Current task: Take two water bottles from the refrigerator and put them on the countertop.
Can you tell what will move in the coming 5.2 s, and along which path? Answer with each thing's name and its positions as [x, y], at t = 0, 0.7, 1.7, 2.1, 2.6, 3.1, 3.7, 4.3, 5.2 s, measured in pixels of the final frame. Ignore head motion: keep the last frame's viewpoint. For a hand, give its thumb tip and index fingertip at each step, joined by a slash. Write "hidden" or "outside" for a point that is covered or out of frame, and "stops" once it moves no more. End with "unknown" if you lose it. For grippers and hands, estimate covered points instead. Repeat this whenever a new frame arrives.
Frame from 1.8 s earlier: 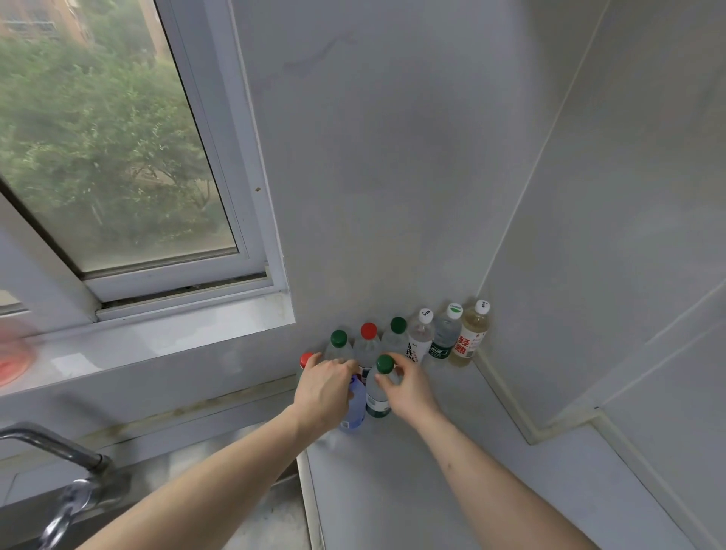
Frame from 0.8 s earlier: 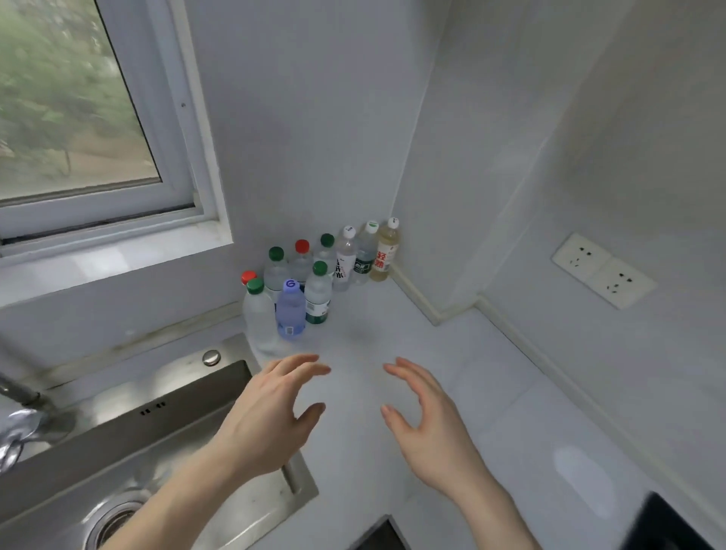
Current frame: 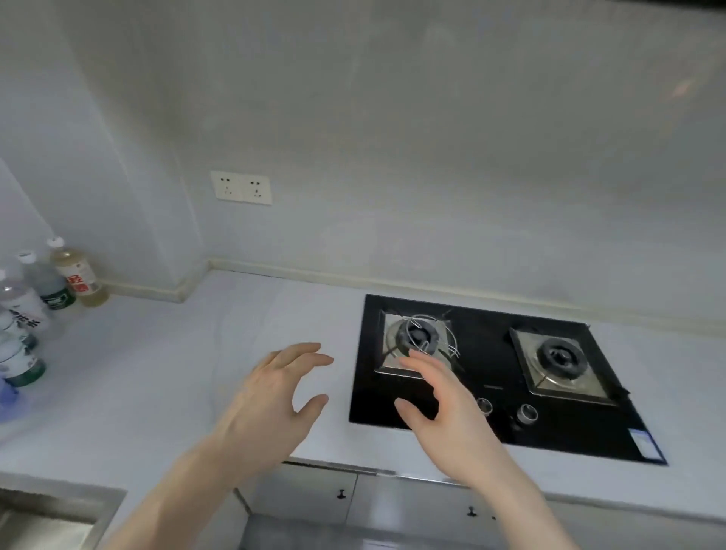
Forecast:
left hand: [315, 389]/[326, 354] outside outside unknown
right hand: [391, 395]/[388, 353] outside unknown

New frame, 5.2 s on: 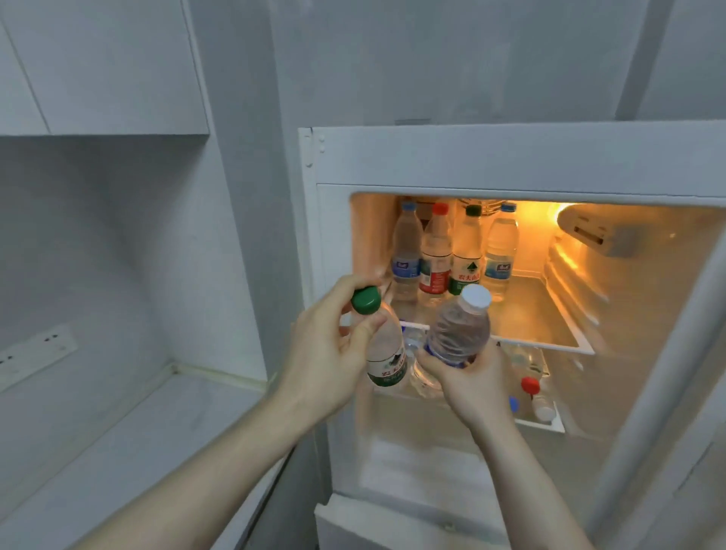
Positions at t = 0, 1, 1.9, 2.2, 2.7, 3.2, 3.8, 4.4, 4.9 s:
white-capped water bottle with blue label: [453, 339] outside hidden hidden hidden hidden hidden hidden hidden

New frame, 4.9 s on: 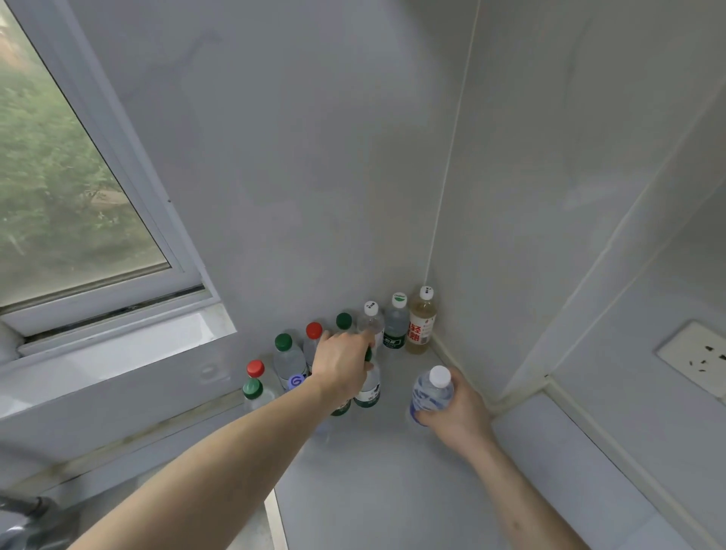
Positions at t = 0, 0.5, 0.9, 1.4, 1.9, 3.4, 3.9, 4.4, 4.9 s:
green-capped water bottle: [369, 380] [366, 369] [364, 368] [361, 364] [362, 367] [291, 491] hidden hidden hidden
white-capped water bottle with blue label: [430, 399] [416, 365] [401, 352] [385, 348] [384, 347] [324, 483] hidden hidden hidden
left hand: [367, 358]/[368, 345] [360, 343]/[366, 338] [361, 338]/[364, 336] [356, 338]/[368, 328] [349, 368]/[363, 334] outside unknown
right hand: [422, 413]/[429, 388] [410, 382]/[417, 355] [393, 368]/[399, 347] [379, 354]/[385, 337] [363, 356]/[381, 336] outside unknown

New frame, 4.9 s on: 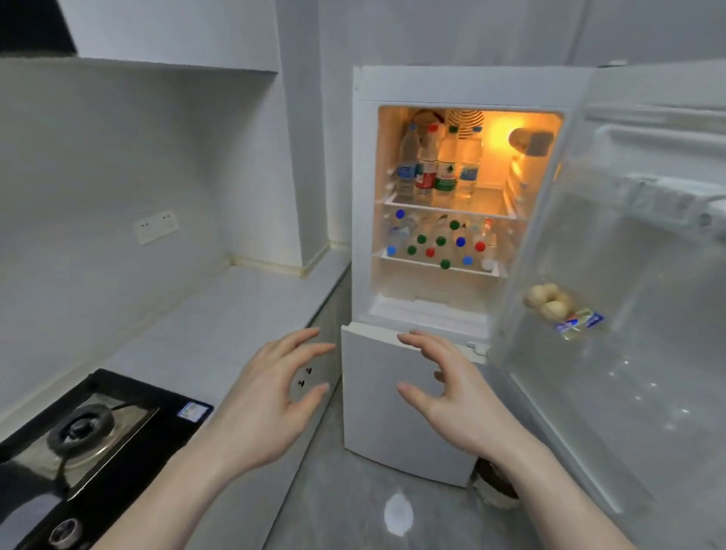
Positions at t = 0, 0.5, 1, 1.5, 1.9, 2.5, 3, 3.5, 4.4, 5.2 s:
green-capped water bottle: [448, 164] [448, 164] [448, 164] [448, 164] [448, 164] [447, 167] [450, 163] [446, 167] [391, 184] [272, 312]
blue-capped clear water bottle: [471, 163] [471, 163] [471, 163] [471, 163] [471, 163] [468, 162] [468, 165] [470, 166] [437, 184] [317, 282]
left hand: [323, 386]/[332, 346] [373, 281]/[386, 255] [397, 229]/[410, 208] [437, 175]/[444, 152] [446, 157]/[454, 125] [454, 143]/[452, 129] [459, 153]/[453, 123] [454, 156]/[444, 137] [395, 175]/[390, 161] [277, 288]/[270, 271]
right hand: [399, 383]/[398, 336] [436, 292]/[442, 256] [442, 237]/[450, 206] [454, 187]/[469, 165] [458, 177]/[475, 160] [462, 167]/[481, 155] [456, 171]/[469, 167] [456, 177]/[472, 173] [417, 196]/[429, 182] [308, 300]/[314, 281]

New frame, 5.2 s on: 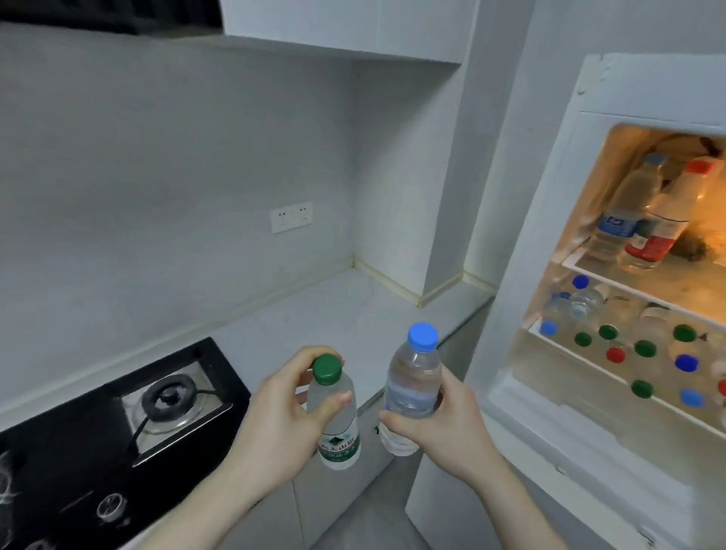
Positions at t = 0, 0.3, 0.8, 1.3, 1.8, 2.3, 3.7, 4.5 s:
green-capped water bottle: [334, 413] [252, 424] outside hidden hidden hidden hidden hidden
blue-capped clear water bottle: [411, 390] [326, 386] [147, 451] outside hidden hidden hidden hidden
left hand: [347, 392]/[343, 364] [264, 402]/[256, 381] [33, 530]/[9, 511] unknown
right hand: [388, 418]/[405, 389] [311, 422]/[321, 390] [147, 496]/[136, 453] outside unknown

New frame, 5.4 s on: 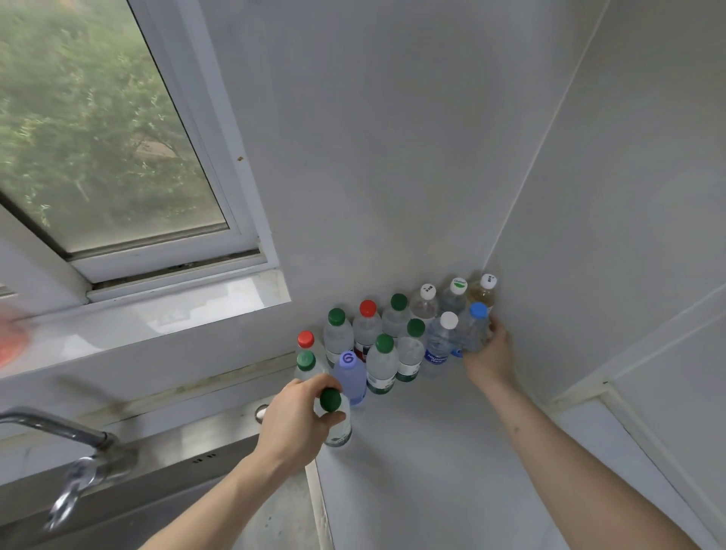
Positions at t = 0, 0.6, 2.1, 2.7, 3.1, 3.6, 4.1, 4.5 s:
green-capped water bottle: [335, 417] [328, 424] outside hidden hidden hidden hidden hidden
left hand: [342, 410]/[338, 389] [330, 403]/[330, 383] outside unknown
right hand: [459, 348]/[476, 324] [398, 463]/[414, 421] outside unknown

